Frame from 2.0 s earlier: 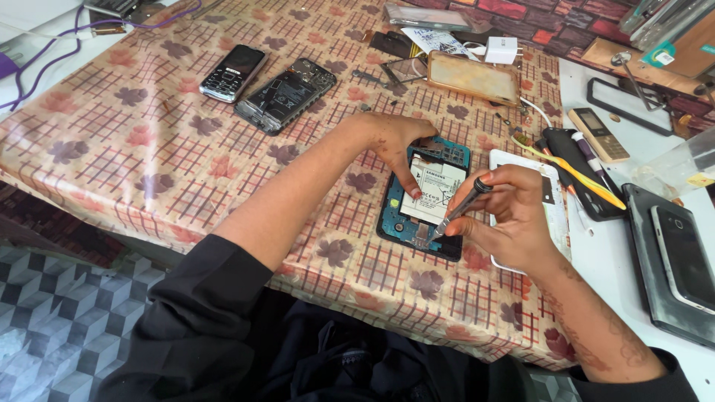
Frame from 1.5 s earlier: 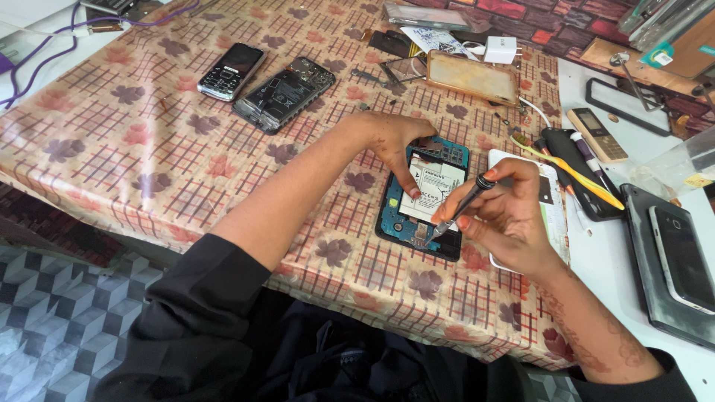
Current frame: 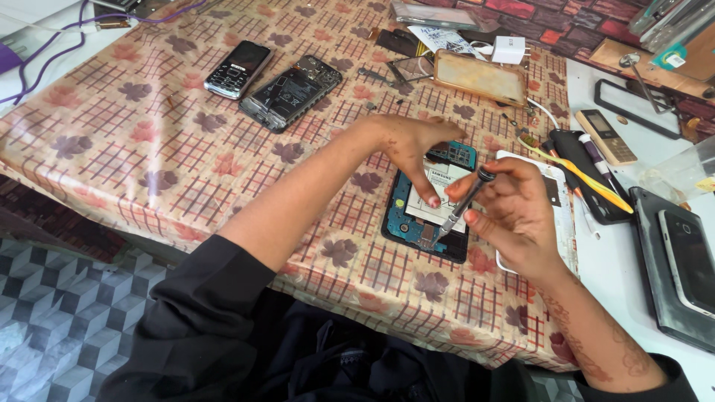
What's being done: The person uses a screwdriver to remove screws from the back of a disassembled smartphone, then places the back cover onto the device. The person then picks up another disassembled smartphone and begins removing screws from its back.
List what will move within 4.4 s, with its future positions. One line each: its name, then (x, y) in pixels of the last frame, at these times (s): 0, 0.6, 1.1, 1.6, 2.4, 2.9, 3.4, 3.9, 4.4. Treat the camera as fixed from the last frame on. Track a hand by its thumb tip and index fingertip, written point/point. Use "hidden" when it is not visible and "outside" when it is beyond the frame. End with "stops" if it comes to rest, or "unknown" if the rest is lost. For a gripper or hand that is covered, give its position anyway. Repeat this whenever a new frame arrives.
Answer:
silver precision screwdriver: (464, 204) (464, 207) (465, 208) (471, 205) (513, 192) (497, 201) (469, 199) (467, 200) (462, 211)
left hand: (429, 208)/(463, 144) (414, 242)/(451, 202) (419, 242)/(454, 215) (421, 247)/(440, 238) (425, 250)/(437, 244) (427, 245)/(438, 239) (401, 129)/(425, 123) (381, 140)/(382, 130) (369, 129)/(379, 128)
right hand: (465, 216)/(485, 167) (469, 219)/(494, 167) (468, 220)/(488, 171) (477, 212)/(504, 170) (515, 197)/(559, 145) (498, 208)/(531, 158) (467, 215)/(500, 170) (465, 215)/(499, 171) (457, 224)/(491, 189)

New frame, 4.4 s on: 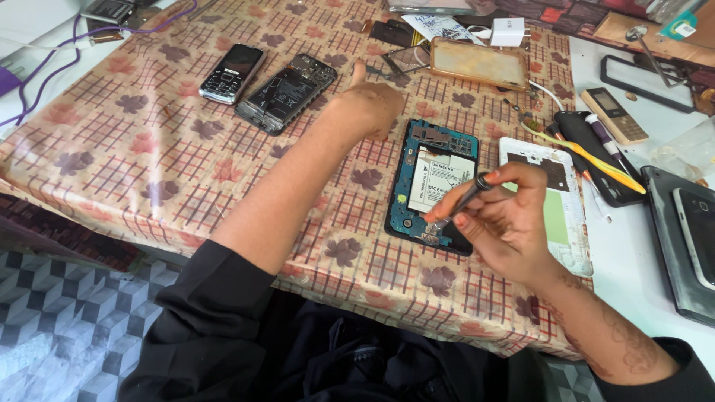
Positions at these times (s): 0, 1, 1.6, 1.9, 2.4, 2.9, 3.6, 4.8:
silver precision screwdriver: (459, 205) (459, 198) (456, 196) (454, 200) (452, 199) (450, 205) (447, 208) (446, 212)
left hand: (364, 126)/(375, 125) (379, 124)/(375, 123) (373, 134)/(371, 125) (426, 163)/(416, 133) (408, 238)/(460, 200) (413, 238)/(458, 214) (412, 237)/(438, 221) (411, 236)/(441, 224)
right hand: (456, 219)/(487, 182) (457, 214)/(483, 169) (454, 214)/(496, 161) (446, 219)/(485, 168) (451, 220)/(474, 166) (443, 221)/(473, 177) (444, 228)/(474, 180) (437, 228)/(468, 185)

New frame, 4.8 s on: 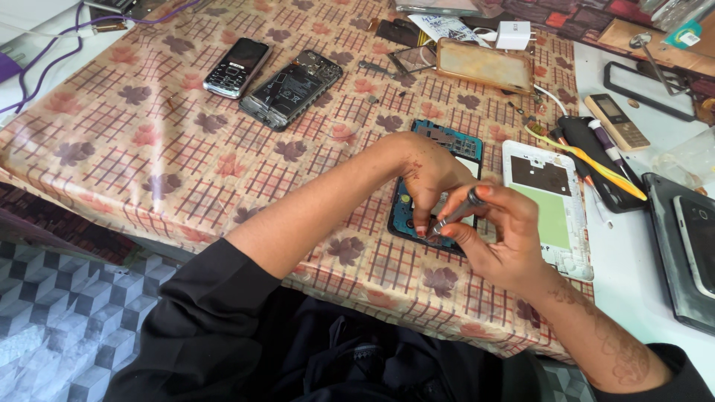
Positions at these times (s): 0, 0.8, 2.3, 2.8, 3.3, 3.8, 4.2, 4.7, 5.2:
silver precision screwdriver: (456, 213) (455, 210) (455, 214) (457, 210) (456, 214) (458, 212) (467, 208) stops
left hand: (416, 236)/(447, 225) (414, 234)/(446, 226) (416, 233)/(452, 224) (420, 232)/(466, 208) (419, 236)/(432, 227) (421, 242)/(433, 226) (427, 239)/(433, 227) (424, 245)/(422, 234) (421, 240)/(425, 230)
right hand: (445, 229)/(479, 187) (448, 229)/(483, 189) (451, 231)/(485, 187) (455, 225)/(479, 181) (441, 235)/(471, 194) (450, 231)/(480, 188) (463, 222)/(491, 181) (463, 218)/(493, 168) (466, 218)/(501, 168)

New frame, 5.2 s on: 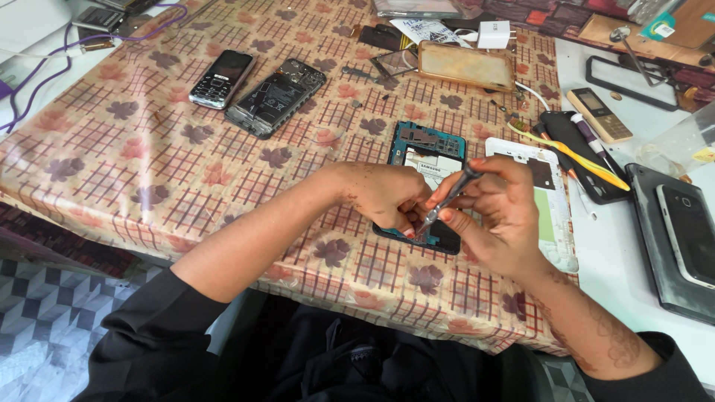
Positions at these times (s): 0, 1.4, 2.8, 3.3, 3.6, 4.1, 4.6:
silver precision screwdriver: (447, 200) (334, 368) (339, 367) (329, 393) (390, 370) (538, 314) (595, 233)
left hand: (406, 238)/(410, 228) (404, 238)/(411, 228) (354, 143)/(374, 117) (351, 136)/(368, 111) (413, 168)/(405, 119) (430, 241)/(426, 145) (427, 242)/(424, 146)
right hand: (445, 213)/(473, 163) (442, 236)/(417, 240) (350, 374)/(332, 360) (337, 388)/(333, 379) (358, 379)/(354, 372) (537, 318)/(534, 309) (616, 279)/(600, 246)

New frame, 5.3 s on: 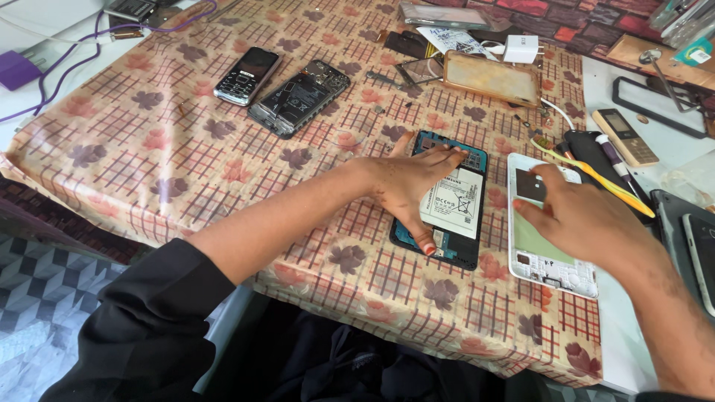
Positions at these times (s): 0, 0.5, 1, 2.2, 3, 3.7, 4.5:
opened tablet body with blue frame and battery: (440, 200) (440, 200) (440, 200) (440, 200) (440, 200) (449, 206) (460, 186)
white Samsung back cover: (551, 224) (551, 224) (574, 131) (443, 197) (442, 196) (450, 204) (461, 183)
left hand: (419, 258)/(459, 154) (408, 253)/(458, 152) (407, 252)/(462, 148) (425, 190)/(413, 158) (428, 195)/(411, 161) (433, 198)/(411, 165) (450, 135)/(447, 139)
right hand: (518, 207)/(543, 178) (499, 198)/(495, 162) (645, 112)/(636, 98) (484, 188)/(493, 165) (488, 166)/(501, 146) (490, 142)/(495, 146) (517, 137)/(504, 138)

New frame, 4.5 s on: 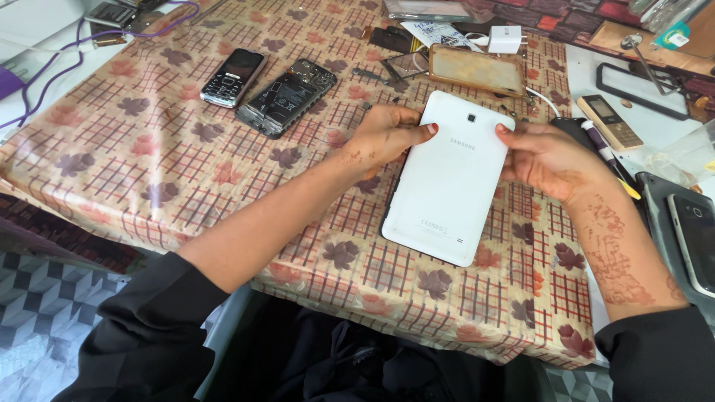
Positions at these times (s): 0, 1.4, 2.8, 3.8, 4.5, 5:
opened tablet body with blue frame and battery: (448, 180) (444, 178) (441, 178) (463, 159) (452, 131) (460, 113)
white Samsung back cover: (449, 178) (446, 176) (443, 176) (464, 157) (454, 129) (461, 110)
left hand: (436, 130)/(433, 134) (435, 134)/(434, 133) (438, 106)/(440, 141) (440, 150)/(437, 153) (426, 127)/(427, 127) (424, 117)/(431, 108)
right hand: (501, 129)/(489, 131) (485, 139)/(480, 135) (496, 124)/(478, 119) (517, 115)/(504, 115) (468, 160)/(466, 153) (468, 150)/(474, 126)

